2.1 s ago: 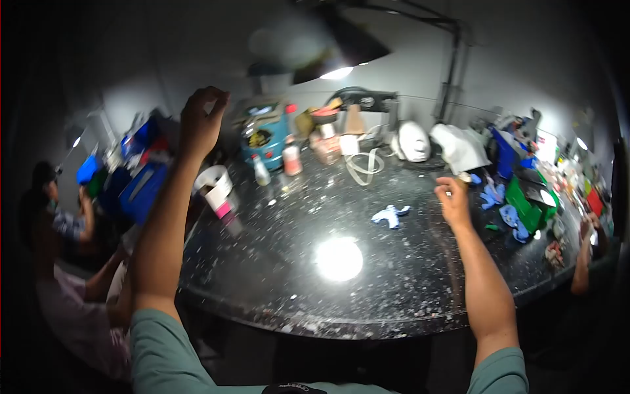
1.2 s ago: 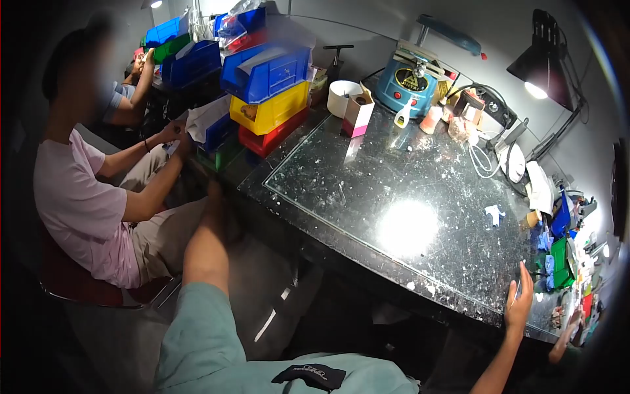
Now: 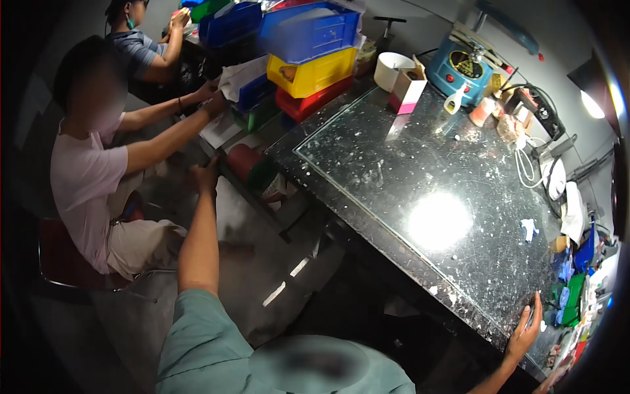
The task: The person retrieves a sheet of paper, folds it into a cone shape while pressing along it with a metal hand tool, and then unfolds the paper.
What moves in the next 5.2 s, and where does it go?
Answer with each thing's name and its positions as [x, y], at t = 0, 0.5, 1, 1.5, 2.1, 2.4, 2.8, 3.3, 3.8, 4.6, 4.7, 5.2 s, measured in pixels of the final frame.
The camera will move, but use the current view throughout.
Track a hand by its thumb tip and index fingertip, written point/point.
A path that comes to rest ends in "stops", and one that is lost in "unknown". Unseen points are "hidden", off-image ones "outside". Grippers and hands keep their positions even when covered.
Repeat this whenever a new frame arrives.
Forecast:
workbench drawer: [246, 177] [238, 197] stops
left hand: [213, 157]/[202, 161] [234, 177]/[227, 165] [264, 160]/[262, 159] [255, 168]/[253, 166] [261, 154]/[259, 153] [266, 148]/[264, 147] [276, 144]/[274, 143] [276, 143]/[274, 142] [255, 160]/[255, 158] [245, 176]/[246, 173] [245, 178]/[248, 180] [242, 179]/[243, 180]

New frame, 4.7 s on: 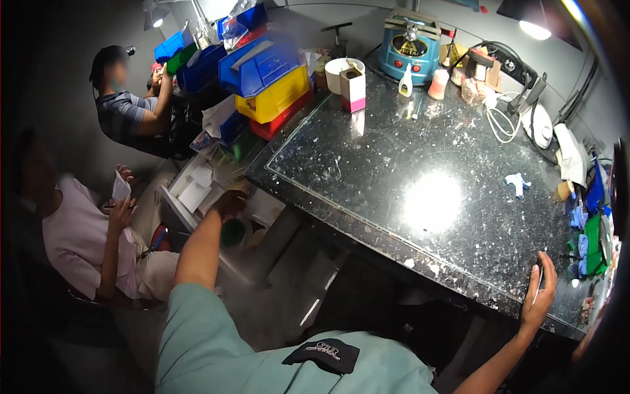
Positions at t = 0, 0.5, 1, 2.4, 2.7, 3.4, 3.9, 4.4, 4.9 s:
square translucent white sheet: hidden hidden hidden hidden hidden hidden [223, 169] [239, 187] [204, 152]
slim metal hand tool: [538, 281] [540, 280] hidden [538, 283] [538, 283] [538, 283] [538, 284] [551, 283] [381, 56]
left hand: [243, 201]/[246, 202] [243, 203]/[244, 204] [240, 215]/[235, 211] [248, 206]/[245, 205] [247, 207]/[245, 206] [242, 183]/[240, 182] [207, 168]/[205, 168] [213, 171]/[211, 170] [168, 169]/[169, 165]

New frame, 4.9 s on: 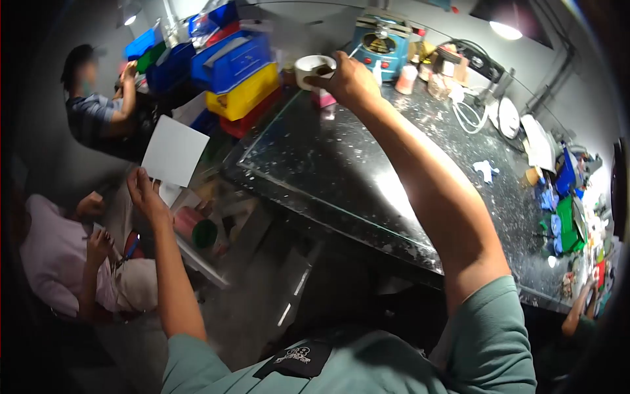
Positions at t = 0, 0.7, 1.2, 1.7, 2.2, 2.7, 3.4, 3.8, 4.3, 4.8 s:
square translucent white sheet: [175, 152] [199, 280] [215, 280] [235, 264] [237, 280] [229, 288] [226, 251] [478, 138] [494, 166] [488, 154]
slim metal hand tool: [352, 53] hidden hidden [508, 235] [546, 234] [206, 264] [392, 290] [558, 189] [519, 180] [513, 165]
pink and white carton: [324, 91] [213, 199] [220, 199] [228, 200] [237, 200] [237, 200] hidden hidden hidden hidden
left hand: [140, 170]/[141, 166] [186, 259]/[198, 252] [230, 234]/[243, 231] [253, 207]/[256, 209] [218, 238]/[218, 244] [211, 257]/[211, 255] [210, 223]/[213, 218] [449, 67]/[458, 77] [497, 128]/[511, 163] [502, 149]/[494, 126]
right hand: [313, 80]/[338, 62] [203, 226]/[204, 220] [235, 205]/[236, 186] [474, 252]/[478, 224] [544, 231]/[545, 223] [225, 277]/[210, 273] [367, 317]/[363, 310] [506, 212]/[533, 178] [504, 160]/[499, 145] [494, 164]/[504, 138]

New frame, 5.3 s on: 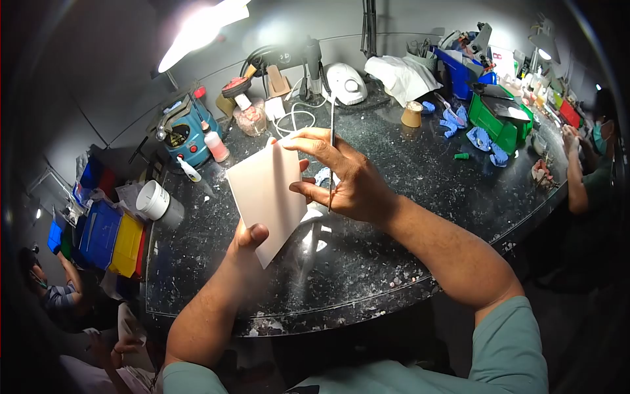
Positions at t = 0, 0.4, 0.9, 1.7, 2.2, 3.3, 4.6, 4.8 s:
slim metal hand tool: [332, 150] [338, 148] [344, 144] [345, 143] [346, 143] [343, 143] [346, 143] [348, 143]
left hand: [261, 223]/[288, 167] [276, 247]/[279, 170] [298, 261]/[278, 169] [304, 247]/[289, 164] [304, 260]/[290, 175] [300, 256]/[287, 175] [303, 251]/[289, 168] [301, 258]/[287, 173]
right hand: [295, 192]/[289, 147] [295, 192]/[293, 152] [297, 193]/[306, 169] [296, 191]/[307, 165] [297, 191]/[307, 162] [295, 193]/[306, 163] [296, 191]/[310, 159] [296, 192]/[310, 157]

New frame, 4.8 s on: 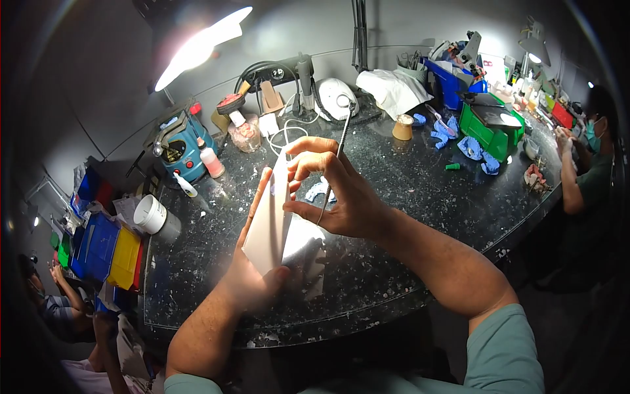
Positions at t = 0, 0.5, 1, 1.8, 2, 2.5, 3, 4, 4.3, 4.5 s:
square translucent white sheet: [270, 217] [270, 217] [267, 215] [254, 209] [280, 223] [260, 215] [280, 221] [288, 224] [287, 227] [295, 229]
slim metal hand tool: [337, 161] [334, 161] [336, 161] [328, 171] [342, 156] [322, 173] [342, 159] stops
left hand: [293, 271]/[279, 190] [292, 271]/[278, 193] [289, 268]/[274, 191] [268, 254]/[265, 185] [298, 275]/[283, 175] [280, 265]/[273, 181] [296, 283]/[286, 174] [299, 284]/[287, 175] [299, 277]/[291, 176] [308, 281]/[299, 181]
right hand: [289, 209]/[301, 175] [289, 208]/[301, 176] [293, 198]/[302, 170] [295, 193]/[294, 181] [304, 173]/[305, 163] [300, 200]/[299, 194] [305, 170]/[306, 162] [304, 173]/[308, 163] [307, 172]/[311, 166] [312, 175]/[317, 169]

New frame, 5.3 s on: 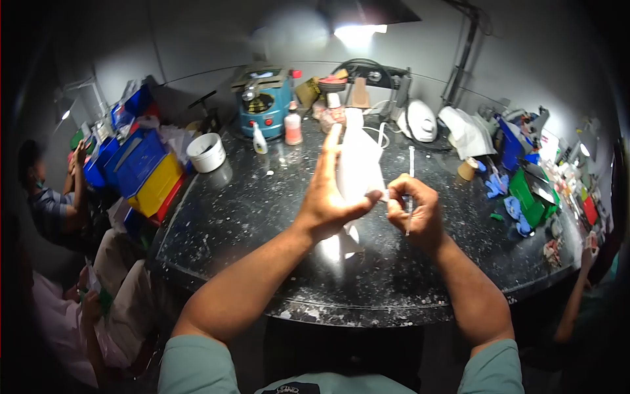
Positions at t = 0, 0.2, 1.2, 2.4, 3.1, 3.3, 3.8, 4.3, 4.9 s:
square translucent white sheet: [349, 167] [342, 167] [314, 147] [361, 172] [372, 190] [365, 193] [359, 197] stops
thin white backing paper: [370, 163] [366, 174] [426, 196] [452, 197] hidden hidden hidden hidden hidden
slim metal hand tool: [411, 189] [408, 193] [467, 165] [410, 189] [449, 187] [451, 176] [446, 165] [448, 168] [445, 178]
left hand: [380, 199]/[337, 128] [377, 189]/[326, 123] [343, 162]/[301, 123] [318, 148]/[354, 139] [362, 184]/[366, 175] [354, 185]/[361, 178] [348, 190]/[355, 183] [343, 187]/[347, 194] [341, 187]/[344, 189]
right hand: [391, 204]/[394, 199] [388, 207]/[392, 201] [455, 155]/[459, 160] [384, 199]/[379, 182] [444, 158]/[431, 144] [452, 156]/[434, 140] [426, 159]/[416, 155] [420, 170]/[415, 166] [452, 155]/[420, 162]

